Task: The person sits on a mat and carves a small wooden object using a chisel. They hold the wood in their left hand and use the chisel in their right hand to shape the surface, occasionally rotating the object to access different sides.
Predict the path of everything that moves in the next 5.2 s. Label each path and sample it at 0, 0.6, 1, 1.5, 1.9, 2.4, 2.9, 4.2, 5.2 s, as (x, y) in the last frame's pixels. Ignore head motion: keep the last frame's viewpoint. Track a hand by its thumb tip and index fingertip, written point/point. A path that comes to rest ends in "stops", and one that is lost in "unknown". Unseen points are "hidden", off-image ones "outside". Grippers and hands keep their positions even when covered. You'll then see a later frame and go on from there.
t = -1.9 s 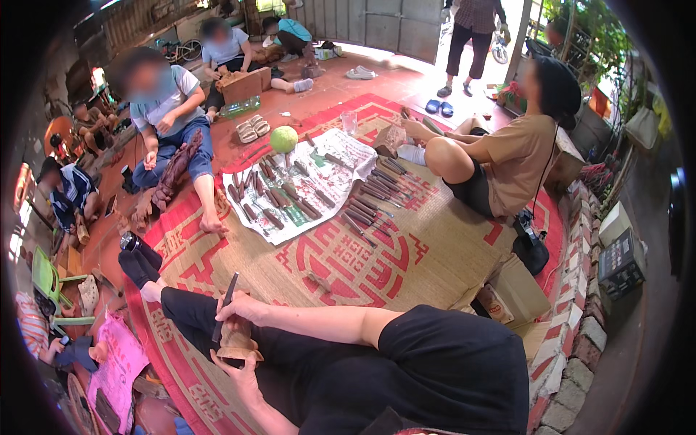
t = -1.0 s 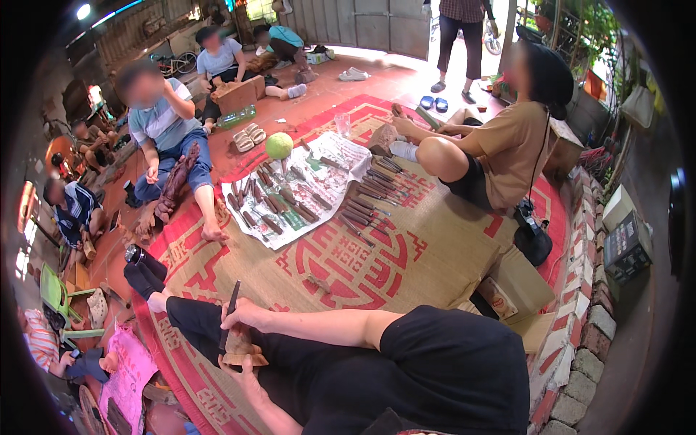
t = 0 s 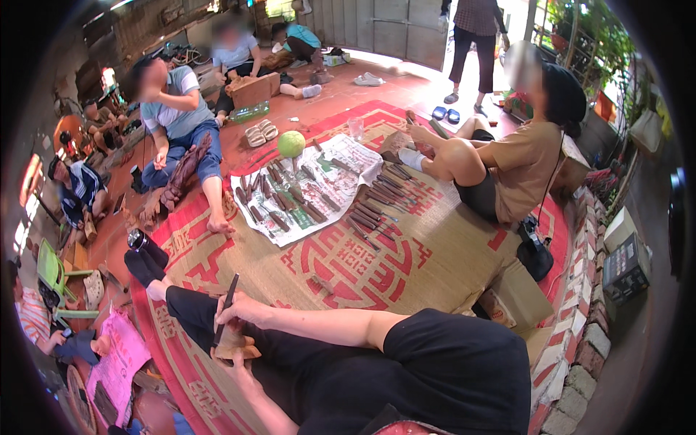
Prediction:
left hand: (238, 350)/(214, 346) (238, 349)/(212, 351) (243, 350)/(213, 355) (252, 349)/(212, 351) stops

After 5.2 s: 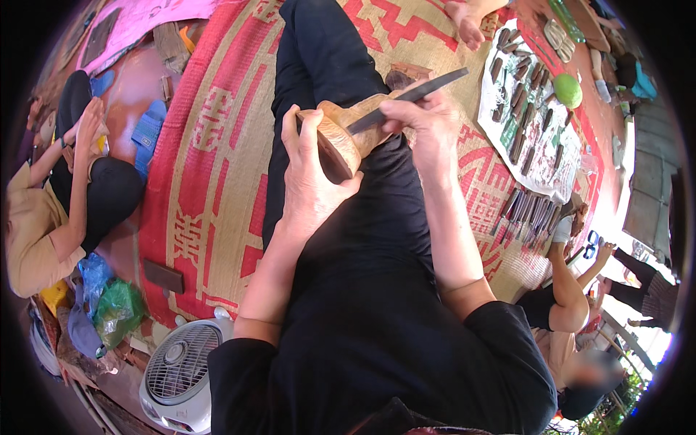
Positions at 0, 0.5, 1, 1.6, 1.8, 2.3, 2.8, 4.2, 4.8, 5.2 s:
carved wooden figurine: (364, 122) (366, 124) (370, 124) (364, 121) (364, 119) (366, 113) (328, 114) (626, 317) (553, 235) (499, 191)
flat dark metal chisel: (408, 100) (407, 104) (413, 101) (410, 111) (403, 117) (412, 113) (421, 92) (604, 301) (528, 200) (526, 195)
left hand: (358, 175)/(318, 108) (357, 175)/(320, 109) (354, 172)/(323, 110) (356, 173)/(315, 107) (352, 169)/(313, 105) (353, 171)/(309, 108) (341, 164)/(288, 97) (559, 170)/(542, 67) (485, 194)/(486, 178) (455, 186)/(437, 146)
right hand: (384, 104)/(397, 98) (384, 107)/(398, 97) (390, 105)/(404, 96) (391, 113)/(402, 110) (388, 116)/(400, 113) (387, 117)/(399, 104) (391, 99)/(407, 95) (606, 297)/(610, 291) (527, 192)/(529, 190) (524, 188)/(526, 187)

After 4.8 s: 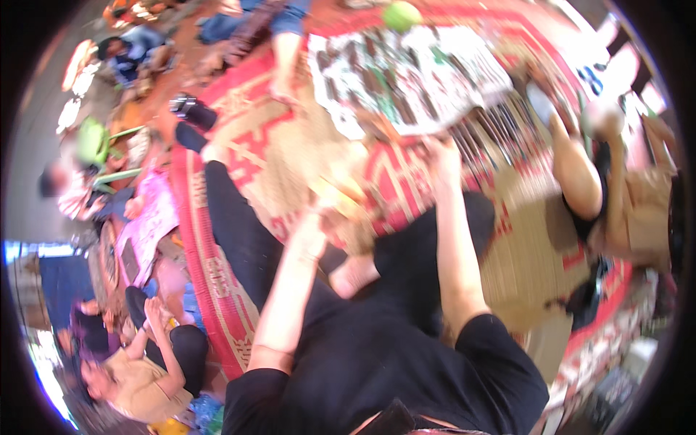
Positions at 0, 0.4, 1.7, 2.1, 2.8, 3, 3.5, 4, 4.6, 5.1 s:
carved wooden figurine: (350, 174) (377, 173) (382, 173) (383, 167) (377, 171) (377, 171) (375, 172) (375, 165) (358, 82) (367, 172)
flat dark metal chisel: (437, 138) (438, 136) (422, 149) (423, 148) (424, 151) (425, 150) (435, 155) (438, 146) (449, 143) (455, 151)
left hand: (335, 198)/(343, 183) (371, 199)/(346, 184) (353, 205)/(336, 168) (351, 202)/(338, 163) (259, 141)/(263, 108) (282, 178)/(286, 140) (363, 210)/(350, 164) (365, 201)/(349, 164) (325, 102)/(313, 88) (346, 193)/(348, 188)
right hand: (427, 136)/(429, 131) (428, 133)/(431, 131) (412, 148)/(414, 147) (413, 147)/(416, 146) (417, 150)/(418, 150) (419, 149)/(420, 149) (429, 154)/(429, 155) (432, 143)/(431, 143) (443, 138)/(444, 137) (440, 151)/(444, 148)

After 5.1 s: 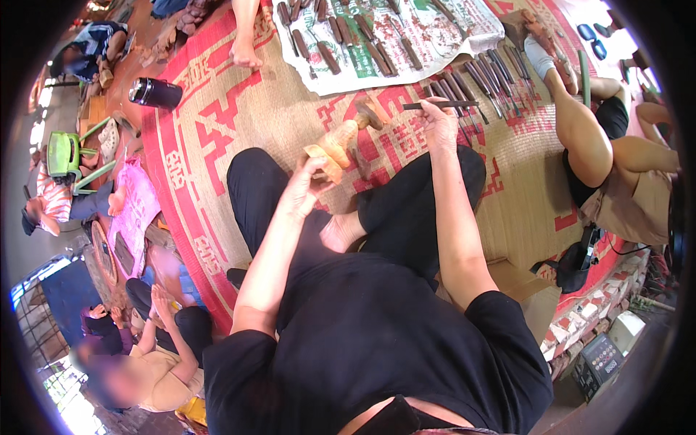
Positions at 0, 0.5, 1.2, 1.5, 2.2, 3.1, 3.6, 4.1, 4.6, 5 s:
carved wooden figurine: (341, 138) (351, 166) (346, 176) (346, 175) (345, 178) stops
flat dark metal chisel: (440, 104) (395, 162) (382, 168) (381, 168) (380, 167) stops
left hand: (322, 159)/(325, 150) (355, 193)/(329, 167) (357, 205)/(329, 172) (357, 206)/(329, 173) (358, 206)/(327, 172) (359, 207)/(327, 170) stops
right hand: (424, 104)/(428, 100) (379, 167)/(385, 162) (364, 177)/(370, 174) (364, 176)/(370, 173) (362, 174)/(369, 170) (366, 173)/(373, 169) stops

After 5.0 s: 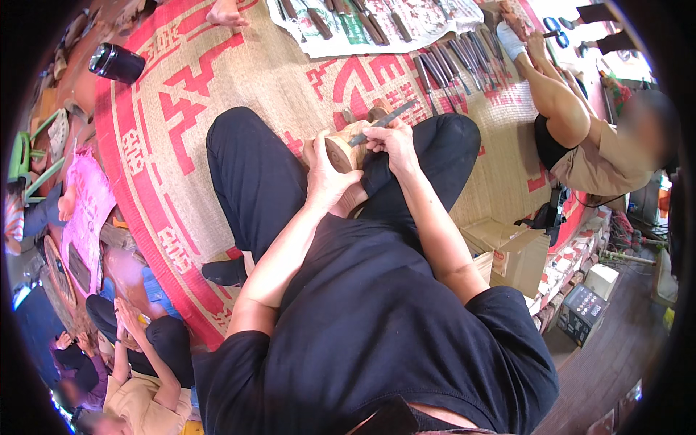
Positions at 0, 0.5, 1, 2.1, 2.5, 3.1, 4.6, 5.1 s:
left hand: (360, 174)/(326, 131) (360, 175)/(327, 130) (359, 175)/(328, 130) (351, 168)/(319, 131) (348, 163)/(317, 132) (350, 165)/(312, 129) stops

